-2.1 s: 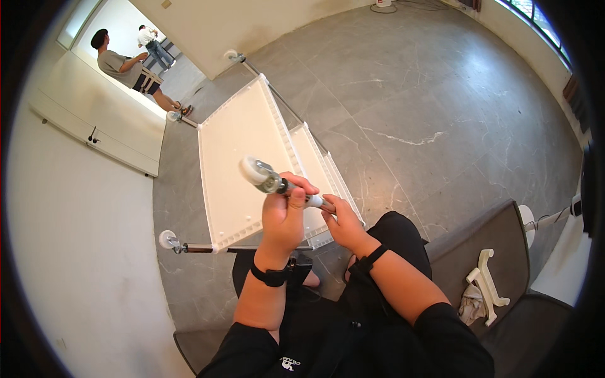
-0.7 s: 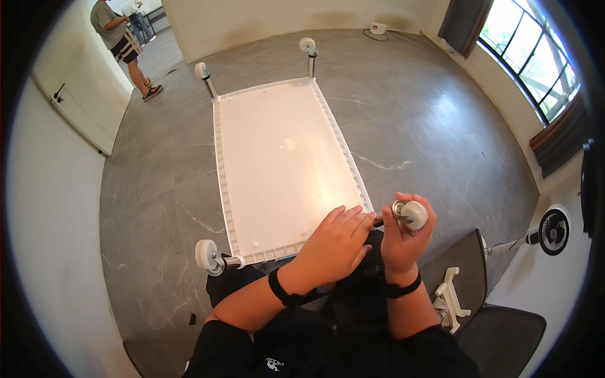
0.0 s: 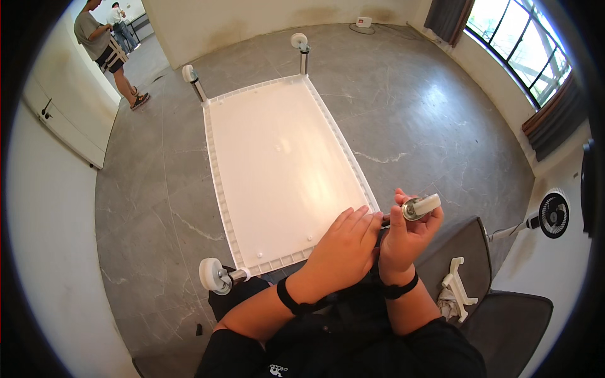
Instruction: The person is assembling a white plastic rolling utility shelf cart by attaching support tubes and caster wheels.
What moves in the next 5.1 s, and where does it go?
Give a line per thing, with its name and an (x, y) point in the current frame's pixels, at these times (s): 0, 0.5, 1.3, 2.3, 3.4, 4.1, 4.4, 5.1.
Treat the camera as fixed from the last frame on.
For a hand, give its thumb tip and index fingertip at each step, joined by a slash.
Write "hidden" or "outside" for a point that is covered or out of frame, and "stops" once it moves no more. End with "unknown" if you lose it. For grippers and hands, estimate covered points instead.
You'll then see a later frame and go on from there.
white plastic shelf cart: (284, 170) (285, 169) (290, 168) (310, 171) (301, 146) (295, 141) (291, 152) (282, 155)
white caster wheel: (422, 207) (403, 197) (415, 213) (444, 237) hidden hidden hidden hidden
white caster wheel: (215, 276) (215, 276) (215, 276) (215, 276) (230, 231) (236, 216) (258, 225) (307, 228)
left hand: (376, 247)/(380, 215) (375, 247)/(381, 214) (371, 246)/(378, 214) (377, 239)/(387, 206) (248, 258)/(259, 225) (248, 242)/(262, 229) (264, 247)/(277, 232) (310, 246)/(306, 238)
right hand: (392, 206)/(427, 189) (390, 208)/(415, 181) (387, 209)/(410, 187) (442, 243)/(441, 243) (422, 222)/(423, 208) (330, 215)/(324, 204) (333, 213)/(329, 207) (351, 208)/(347, 206)

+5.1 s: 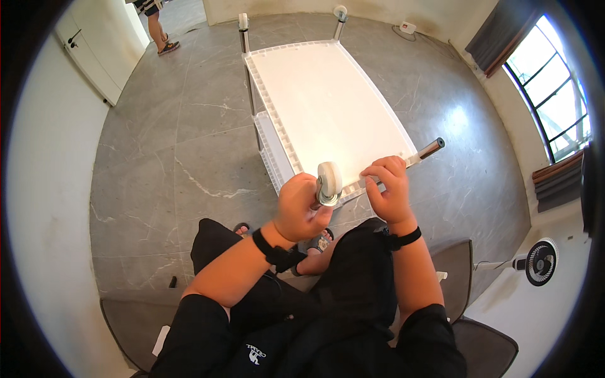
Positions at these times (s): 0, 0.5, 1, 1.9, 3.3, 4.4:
white plastic shelf cart: (323, 109) (320, 110) (316, 116) (316, 119) (318, 123) (320, 123)
white caster wheel: (328, 183) (356, 189) (373, 195) (375, 211) (384, 200) (368, 205)
left hand: (329, 199)/(325, 193) (346, 207)/(342, 191) (350, 211)/(342, 195) (353, 212)/(345, 194) stops
right hand: (371, 178)/(369, 174) (364, 198)/(386, 162) (333, 209)/(369, 184) (331, 206)/(365, 180) (332, 214)/(407, 173) (342, 213)/(375, 195)

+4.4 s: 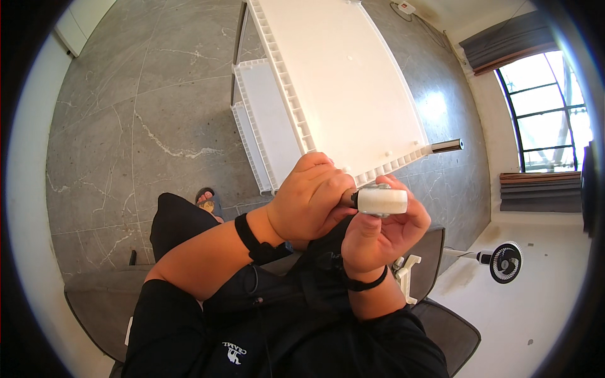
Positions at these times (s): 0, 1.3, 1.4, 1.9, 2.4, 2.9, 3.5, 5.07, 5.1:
white plastic shelf cart: (336, 87) (331, 89) (331, 89) (333, 89) (334, 89) (328, 86) (325, 88) stops
white caster wheel: (381, 200) (397, 210) (398, 210) (399, 201) (399, 195) (389, 193) (393, 212) (398, 189) (396, 190)
right hand: (361, 215)/(403, 197) (348, 215)/(398, 175) (348, 214)/(396, 180) (369, 230)/(397, 162) (356, 218)/(409, 201) (361, 220)/(419, 182) (350, 211)/(409, 182) (362, 215)/(412, 174) (365, 216)/(413, 175)

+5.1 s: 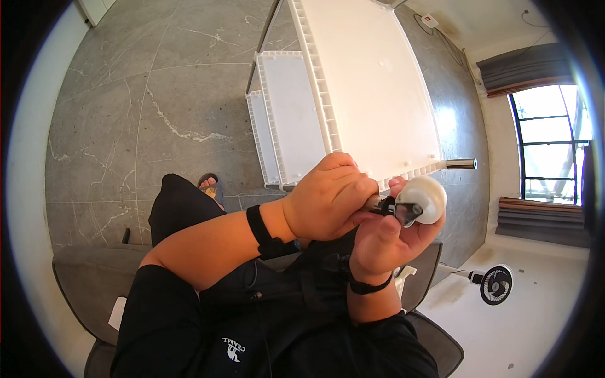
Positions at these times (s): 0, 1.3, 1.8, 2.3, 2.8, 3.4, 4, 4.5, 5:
white caster wheel: (419, 201) (415, 231) (423, 219) (425, 203) (414, 213) (413, 218) (425, 227) (430, 205) (422, 205)
right hand: (387, 223)/(434, 189) (367, 201)/(413, 181) (404, 232)/(445, 167) (415, 238)/(434, 187) (378, 237)/(410, 178) (372, 214)/(448, 194) (387, 234)/(445, 184) (408, 244)/(430, 187) (398, 233)/(418, 189)

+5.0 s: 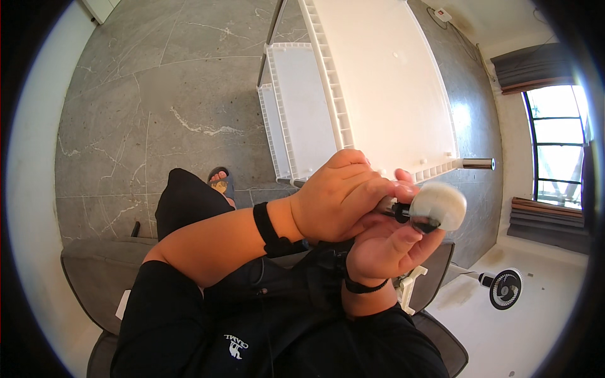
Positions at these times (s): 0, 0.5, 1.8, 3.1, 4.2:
white plastic shelf cart: (371, 86) (371, 85) (372, 97) (364, 86) (330, 74)
white caster wheel: (436, 208) (448, 213) (421, 277) hidden hidden
left hand: (386, 218)/(390, 189) (386, 218)/(386, 188) (291, 87)/(300, 74) (351, 142)/(358, 112) (330, 171)/(335, 151)
right hand: (409, 239)/(432, 190) (431, 239)/(418, 181) (421, 279)/(423, 280) (318, 198)/(320, 189) (409, 150)/(417, 142)

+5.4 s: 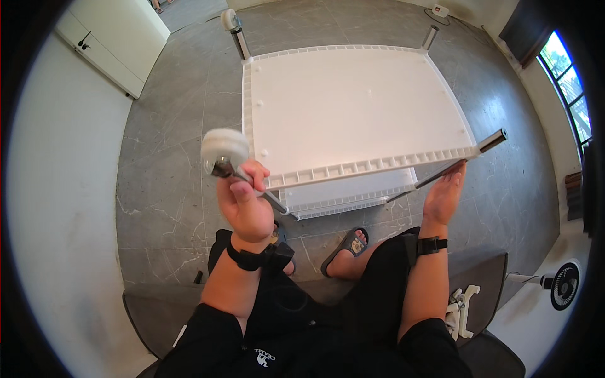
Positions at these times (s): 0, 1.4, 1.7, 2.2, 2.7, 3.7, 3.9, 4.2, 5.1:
white plastic shelf cart: (352, 113) (351, 117) (352, 116) (356, 117) (345, 119) (351, 137) stops
white caster wheel: (224, 152) (397, 186) (396, 184) (400, 174) (408, 162) (404, 173) (401, 164) (396, 149) (384, 162)
left hand: (234, 185)/(259, 172) (347, 215)/(371, 179) (359, 220)/(378, 177) (379, 207)/(371, 170) (369, 202)/(363, 162) (355, 210)/(344, 173) (324, 218)/(328, 186) (303, 218)/(298, 180) (355, 200)/(347, 166)
right hand: (459, 172)/(462, 155) (393, 211)/(359, 165) (407, 201)/(354, 169) (358, 222)/(387, 185) (361, 204)/(387, 176) (352, 206)/(379, 172) (329, 203)/(380, 163) (337, 199)/(395, 154) (351, 207)/(370, 161)

